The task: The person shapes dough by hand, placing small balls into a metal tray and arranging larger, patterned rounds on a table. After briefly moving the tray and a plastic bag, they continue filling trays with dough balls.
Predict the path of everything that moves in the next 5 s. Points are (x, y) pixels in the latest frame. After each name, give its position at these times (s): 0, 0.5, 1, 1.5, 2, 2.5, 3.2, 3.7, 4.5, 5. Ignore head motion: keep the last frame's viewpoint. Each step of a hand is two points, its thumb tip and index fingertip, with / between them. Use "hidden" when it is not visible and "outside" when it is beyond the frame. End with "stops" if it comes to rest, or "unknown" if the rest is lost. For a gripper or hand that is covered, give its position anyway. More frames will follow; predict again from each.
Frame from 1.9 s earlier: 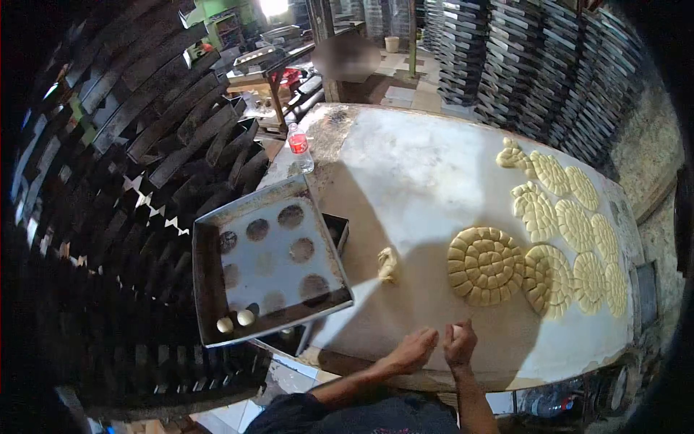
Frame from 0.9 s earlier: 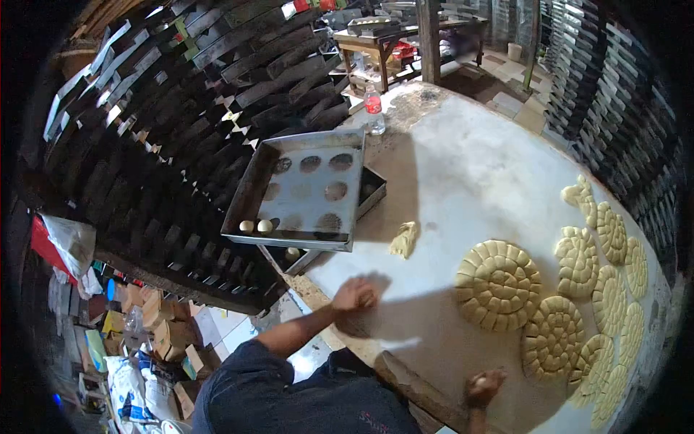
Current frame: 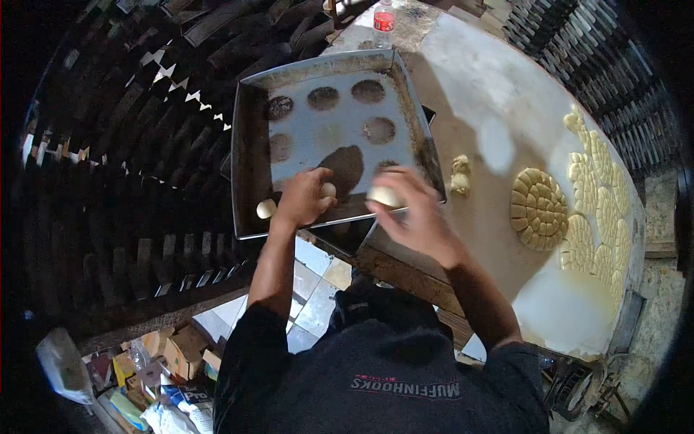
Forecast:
small dough ball: (385, 196) (354, 191) stops
small dough ball: hidden hidden hidden (550, 140) (546, 237) (459, 242) (461, 253) (454, 226) (386, 178) (382, 184)
small dough ball: hidden hidden hidden hidden hidden (536, 310) (525, 303) (543, 283) (463, 208) (410, 184)
left hand: (332, 204)/(330, 172) (538, 248)/(547, 215) (575, 149)/(572, 147) (556, 139)/(550, 133) (550, 246)/(553, 229) (469, 244)/(458, 234) (472, 255)/(475, 249) (472, 232)/(468, 227) (393, 184)/(390, 163) (514, 190)/(513, 160)
right hand: (384, 208)/(384, 188) (532, 259)/(533, 261) (555, 306)/(555, 309) (554, 306)/(554, 309) (551, 301)/(546, 297) (543, 312)/(544, 310) (529, 300)/(532, 293) (550, 276)/(552, 275) (469, 212)/(474, 191) (530, 249)/(532, 247)

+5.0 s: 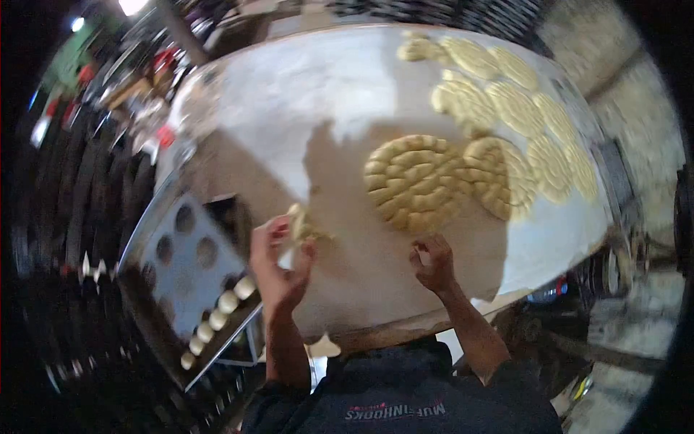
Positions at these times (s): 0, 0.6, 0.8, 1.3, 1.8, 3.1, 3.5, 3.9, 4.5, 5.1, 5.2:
small dough ball: hidden (433, 102) (437, 102) (402, 125) (373, 300) (385, 296) (382, 272) (345, 296) (376, 301) (329, 291) (352, 271)
small dough ball: hidden hidden hidden hidden (435, 300) (483, 263) (467, 255) (361, 292) (424, 269) (484, 258) (468, 252)
left hand: (310, 244)/(285, 218) (438, 94)/(428, 95) (446, 93)/(442, 96) (414, 123)/(403, 126) (381, 301)/(370, 295) (395, 284)/(394, 282) (387, 275)/(390, 264) (352, 305)/(353, 292) (380, 286)/(376, 282) (346, 285)/(337, 277) (362, 263)/(353, 262)
right hand: (412, 252)/(415, 247) (515, 248)/(518, 250) (514, 249)/(517, 251) (516, 251)/(516, 255) (427, 305)/(439, 282) (473, 265)/(473, 258) (462, 248)/(464, 247) (367, 281)/(362, 277) (408, 265)/(420, 262) (475, 257)/(477, 250) (457, 255)/(460, 247)

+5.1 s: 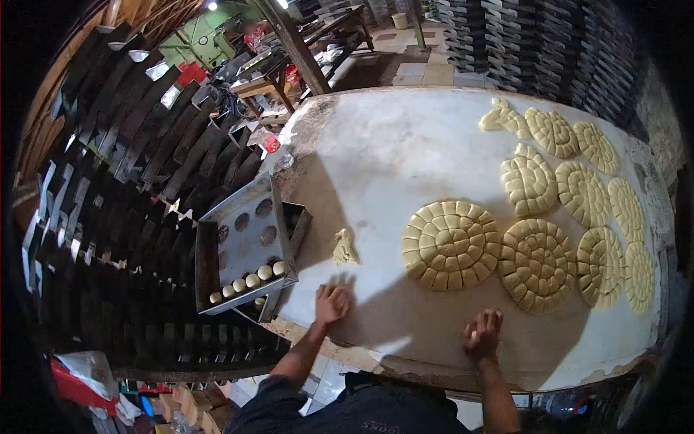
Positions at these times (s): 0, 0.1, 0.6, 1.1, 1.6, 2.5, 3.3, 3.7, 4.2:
small dough ball: (337, 301) (360, 294) (367, 289) (269, 263) hidden hidden hidden hidden hidden
small dough ball: (477, 332) (466, 322) (475, 310) (381, 295) (276, 251) stops
small dough ball: hidden hidden hidden hidden hidden (499, 179) (445, 188) (513, 320) (512, 332)
left hand: (352, 303)/(348, 294) (371, 291)/(364, 287) (370, 290)/(371, 284) (256, 271)/(256, 257) (264, 254)/(257, 230) (507, 164)/(498, 168) (450, 190)/(449, 196) (513, 197)/(511, 196) (468, 188)/(467, 189)
right hand: (469, 328)/(475, 322) (454, 319)/(462, 314) (463, 302)/(468, 304) (353, 296)/(361, 289) (308, 265)/(312, 261) (534, 322)/(535, 327) (529, 317)/(529, 319) (510, 326)/(511, 323) (510, 331)/(516, 324)

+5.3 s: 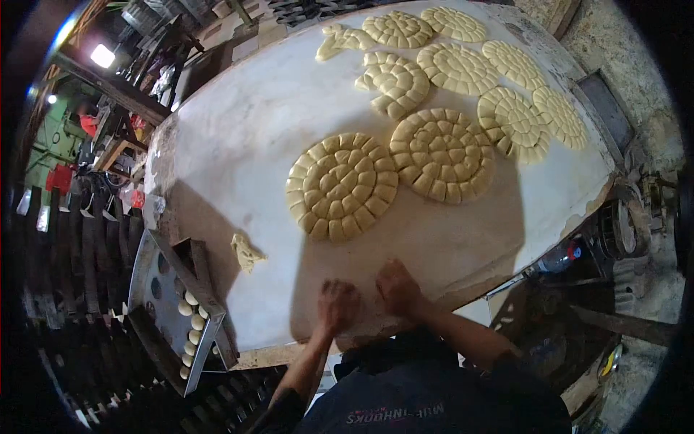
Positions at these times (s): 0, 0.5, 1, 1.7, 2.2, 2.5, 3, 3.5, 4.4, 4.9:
small dough ball: (393, 286) (405, 272) (402, 260) (274, 313) (374, 286) (385, 273) (401, 291) (408, 283) (171, 335) (182, 323)
small dough ball: (339, 301) (325, 295) (312, 298) (250, 328) (236, 286) (260, 308) (275, 328) (277, 327) (175, 333) (178, 334)
left hand: (348, 296)/(346, 291) (330, 285)/(328, 282) (316, 289)/(315, 285) (255, 324)/(252, 314) (247, 272)/(228, 258) (269, 302)/(257, 291) (277, 318)/(274, 315) (281, 315)/(278, 312) (177, 337)/(169, 326) (210, 292)/(189, 257)
right hand: (385, 288)/(386, 274) (394, 270)/(393, 260) (389, 258)/(392, 252) (246, 317)/(260, 312) (351, 283)/(362, 281) (367, 268)/(376, 267) (385, 288)/(389, 283) (388, 286)/(391, 279) (165, 353)/(154, 341) (301, 281)/(304, 278)

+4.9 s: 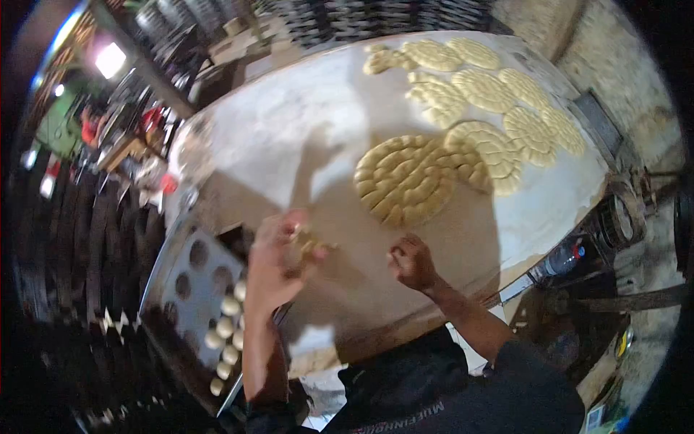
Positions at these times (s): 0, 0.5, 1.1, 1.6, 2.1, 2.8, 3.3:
small dough piece: hidden (407, 95) (374, 113) (421, 287) (349, 303) (391, 258) (363, 276)
small dough piece: hidden hidden hidden (463, 281) (499, 265) (462, 236) (464, 232)
left hand: (315, 261)/(293, 217) (414, 89)/(404, 85) (383, 109)/(377, 115) (436, 287)/(421, 278) (373, 295)/(366, 288) (397, 253)/(391, 251) (370, 272)/(366, 260)
right hand: (393, 258)/(395, 254) (525, 212)/(528, 218) (524, 215)/(526, 216) (458, 277)/(462, 266) (482, 260)/(487, 252) (459, 235)/(459, 228) (457, 226)/(460, 225)

